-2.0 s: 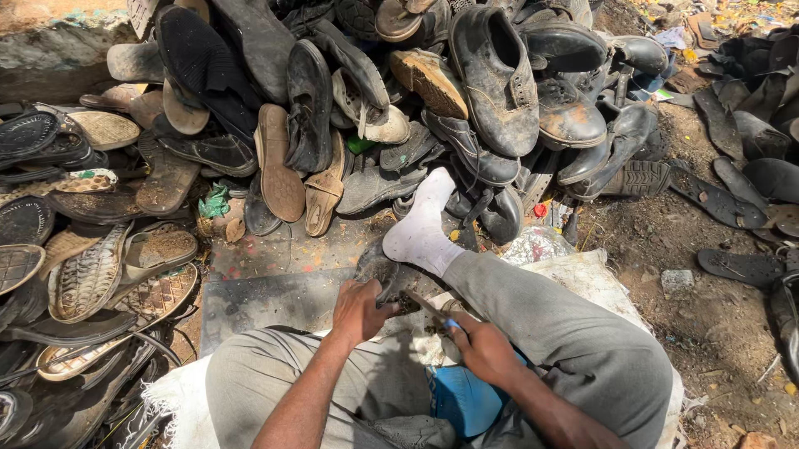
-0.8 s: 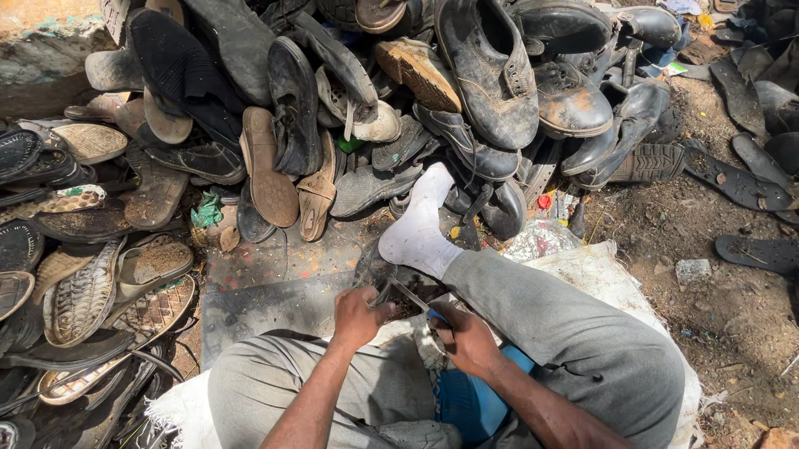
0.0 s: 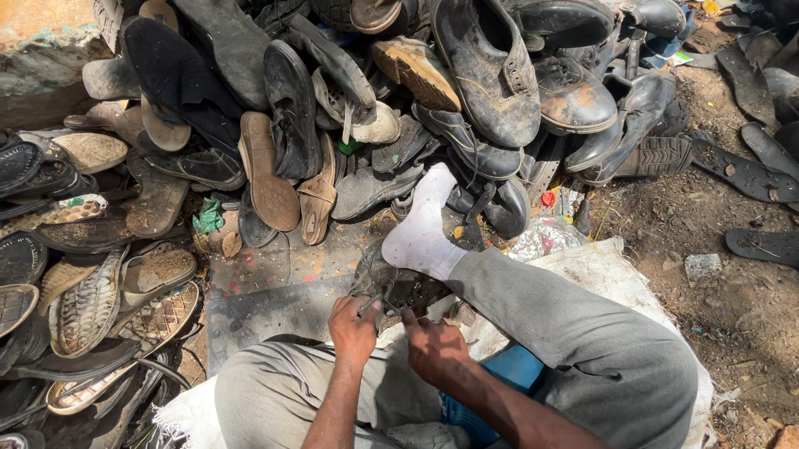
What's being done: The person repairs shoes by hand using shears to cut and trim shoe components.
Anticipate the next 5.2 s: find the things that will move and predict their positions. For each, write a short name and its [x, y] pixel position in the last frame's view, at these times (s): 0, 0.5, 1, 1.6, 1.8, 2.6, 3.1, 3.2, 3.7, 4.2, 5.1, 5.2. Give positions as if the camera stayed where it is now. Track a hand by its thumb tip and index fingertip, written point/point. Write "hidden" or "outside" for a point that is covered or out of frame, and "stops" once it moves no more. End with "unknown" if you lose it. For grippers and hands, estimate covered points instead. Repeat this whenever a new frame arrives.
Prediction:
blue-handled knife: [402, 314] [414, 342] [431, 359] [435, 349] [428, 338] [450, 339] [440, 320] [440, 332] [420, 327] [418, 351] [414, 356] [411, 340]
worn black lace-up shoe: [385, 282] [390, 294] [410, 294] [418, 290] [415, 293] [388, 309] [378, 300] [377, 298] [369, 308] [371, 323] [396, 297] [397, 293]
left hand: [377, 304]/[370, 299] [394, 319]/[391, 321] [416, 315]/[415, 312] [415, 304]/[420, 304] [409, 310]/[415, 300] [444, 324]/[431, 317] [431, 291]/[422, 295] [431, 291]/[421, 294] [404, 280]/[400, 285] stops
right hand: [410, 333]/[408, 314] [415, 362]/[420, 363] [437, 371]/[433, 385] [432, 371]/[431, 375] [430, 350]/[432, 342] [453, 345]/[452, 337] [441, 337]/[439, 333] [444, 348]/[443, 344] [423, 332]/[422, 320] [421, 363]/[421, 357] [418, 367]/[420, 363] [408, 346]/[412, 355]

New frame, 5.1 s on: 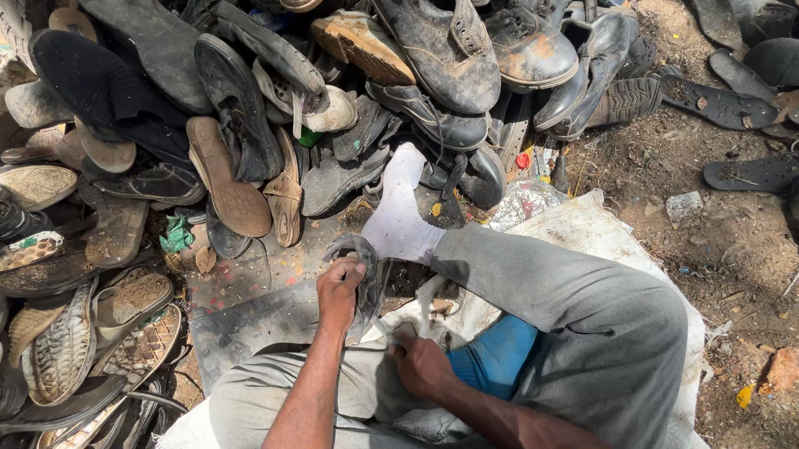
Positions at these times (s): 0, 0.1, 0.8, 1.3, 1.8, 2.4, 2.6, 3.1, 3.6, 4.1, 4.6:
blue-handled knife: [387, 334] [381, 320] [412, 327] [410, 370] [423, 316] [420, 331] [421, 291] [363, 259] [397, 271] [435, 285] outside
worn black lace-up shoe: [360, 281] [359, 276] [371, 267] [387, 270] [387, 274] [379, 291] [378, 298] [374, 298] [363, 291] [299, 308] [773, 86]
left hand: [363, 268]/[363, 272] [363, 266]/[364, 270] [395, 281]/[369, 265] [386, 266]/[373, 260] [378, 285]/[378, 280] [347, 291]/[334, 283] [368, 278]/[357, 266] [372, 273]/[371, 270] [363, 273]/[349, 266] [280, 281]/[281, 289] [368, 278]/[351, 260]
right hand: [391, 344]/[394, 340] [379, 326]/[385, 334] [411, 330]/[412, 326] [416, 390]/[417, 377] [425, 331]/[427, 326] [426, 347]/[427, 341] [429, 303]/[425, 285] [374, 269]/[377, 262] [395, 289]/[394, 277] [439, 311]/[437, 289] [711, 160]/[708, 166]

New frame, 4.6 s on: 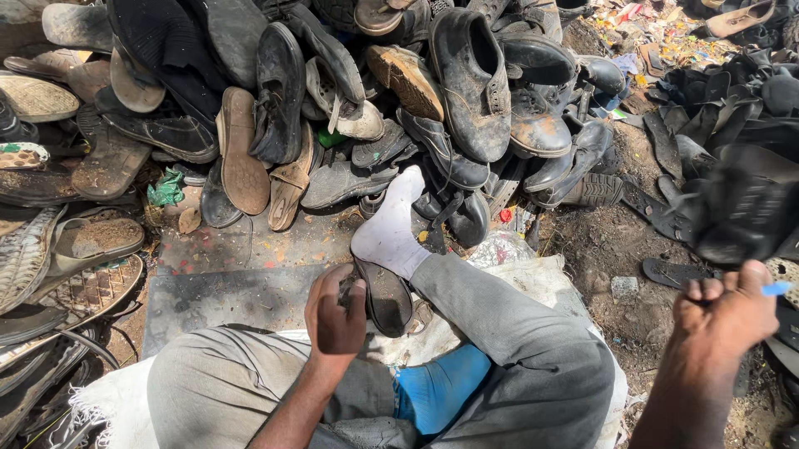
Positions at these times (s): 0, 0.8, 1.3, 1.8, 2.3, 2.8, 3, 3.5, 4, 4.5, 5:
blue-handled knife: [774, 289] [428, 311] [409, 311] [431, 286] [524, 285] [485, 264] [456, 268] [439, 259] [404, 274] [371, 277] [392, 251]
dark shoe sole: [385, 297] [385, 294] [389, 299] [373, 306] [370, 321] hidden hidden hidden hidden hidden hidden
thin dark insole: hidden hidden [394, 305] [411, 295] hidden hidden hidden hidden hidden hidden hidden
tan sandal: [290, 180] [290, 180] [290, 180] [290, 180] [290, 180] [290, 180] [295, 177] [360, 273] [375, 287] [310, 292] [333, 285]
left hand: [363, 284]/[350, 263] [413, 333]/[369, 290] [391, 309]/[367, 305] [415, 380]/[408, 347] [355, 315]/[358, 329] [20, 195]/[21, 197] [310, 204]/[287, 184] [325, 304]/[322, 297] [382, 301]/[371, 273] [325, 279]/[296, 247] [324, 293]/[312, 250]
right hand: [683, 254]/[680, 259] [446, 327]/[447, 327] [425, 320]/[422, 318] [417, 307]/[416, 301] [529, 286]/[496, 299] [489, 287]/[478, 305] [465, 290]/[463, 311] [419, 275]/[412, 275] [371, 317]/[376, 259] [335, 303]/[356, 301] [365, 259]/[370, 265]

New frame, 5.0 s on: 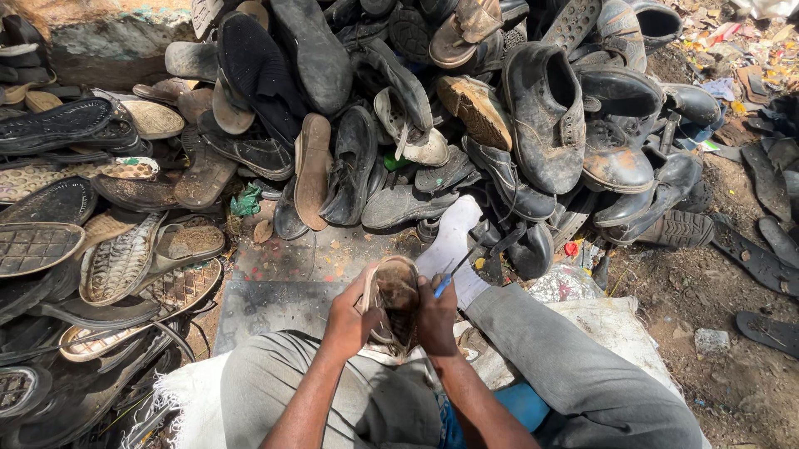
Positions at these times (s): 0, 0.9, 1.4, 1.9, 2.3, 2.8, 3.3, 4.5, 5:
blue-handled knife: [451, 274] [470, 310] [596, 358] [562, 279] [406, 314] [547, 293] [565, 279] [456, 331] [405, 330]
tan sandal: [392, 303] [360, 286] [341, 262] [343, 313] [360, 314] [502, 273] hidden hidden hidden
brown sole with grid heel: hidden [421, 312] [494, 340] [473, 325] hidden hidden hidden hidden hidden
dusty grey-black sandal: [407, 205] [407, 205] [407, 205] [407, 205] [407, 205] [407, 205] [404, 216] [376, 285] [362, 307]
left hand: [384, 311]/[375, 268] [329, 279]/[331, 281] [318, 232]/[317, 225] [440, 341]/[444, 332] [26, 252]/[36, 237] [310, 260]/[304, 253] [377, 228]/[376, 221] [368, 318]/[354, 308] [373, 319]/[364, 306]
right hand: [424, 281]/[427, 286] [444, 326]/[437, 339] [559, 366]/[558, 357] [534, 297]/[527, 305] [403, 320]/[396, 311] [528, 308]/[528, 307] [549, 293]/[547, 282] [470, 362]/[472, 348] [417, 353]/[428, 343]

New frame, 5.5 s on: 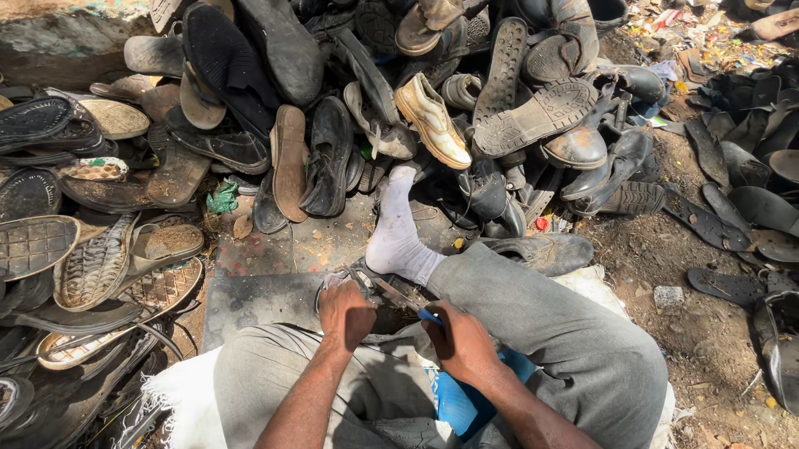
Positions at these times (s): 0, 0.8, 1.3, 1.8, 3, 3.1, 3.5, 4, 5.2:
blue-handled knife: [412, 304] [383, 311] [370, 314] [367, 326] [387, 345] [388, 341] [408, 313] hidden [407, 325]
dusty grey-black sandal: [353, 289] [353, 289] [360, 282] [354, 284] [392, 295] [392, 298] [389, 279] [390, 280] [401, 284]
left hand: [356, 301]/[353, 301] [367, 293]/[356, 296] [364, 289]/[356, 290] [357, 288]/[353, 290] [371, 343]/[378, 329] [389, 333]/[388, 322] [404, 305]/[396, 299] [407, 297]/[404, 295] [392, 310]/[396, 304]
right hand: [426, 321]/[433, 309] [391, 302]/[389, 308] [380, 313]/[382, 311] [364, 335]/[361, 341] [388, 351]/[392, 355] [389, 345]/[399, 348] [408, 322]/[413, 334] [416, 358]/[414, 350] [405, 332]/[408, 331]

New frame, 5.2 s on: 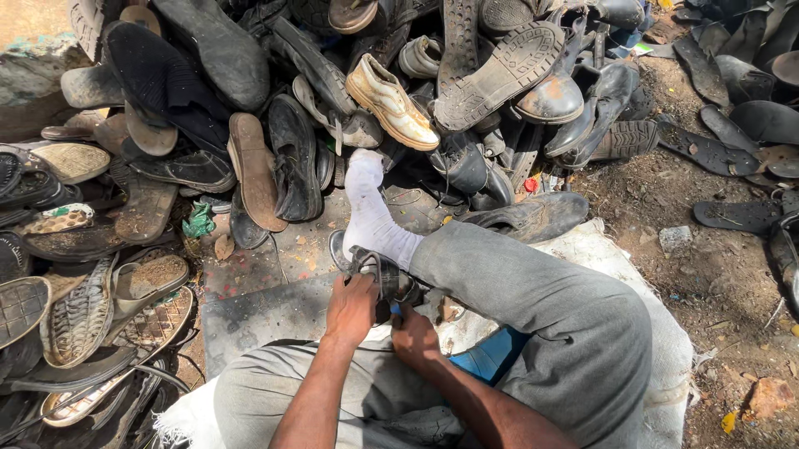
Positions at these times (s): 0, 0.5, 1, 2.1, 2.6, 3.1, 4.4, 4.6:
blue-handled knife: [396, 309] [388, 297] [372, 303] [381, 333] [391, 310] [406, 279] [384, 346] [400, 291]
dusty grey-black sandal: [372, 274] [352, 302] [346, 299] [356, 285] [364, 269] [361, 270] [340, 272] [335, 274]
left hand: [374, 300]/[376, 293] [379, 292]/[379, 290] [365, 286]/[364, 285] [368, 335]/[359, 310] [385, 296]/[376, 295] [389, 297]/[378, 306] [350, 274]/[351, 282] [363, 296]/[347, 302]
right hand: [395, 317]/[398, 315] [395, 308]/[389, 312] [372, 313]/[377, 309] [396, 357]/[401, 352] [394, 315]/[403, 317] [412, 287]/[416, 286] [388, 365]/[390, 343] [405, 311]/[402, 313]

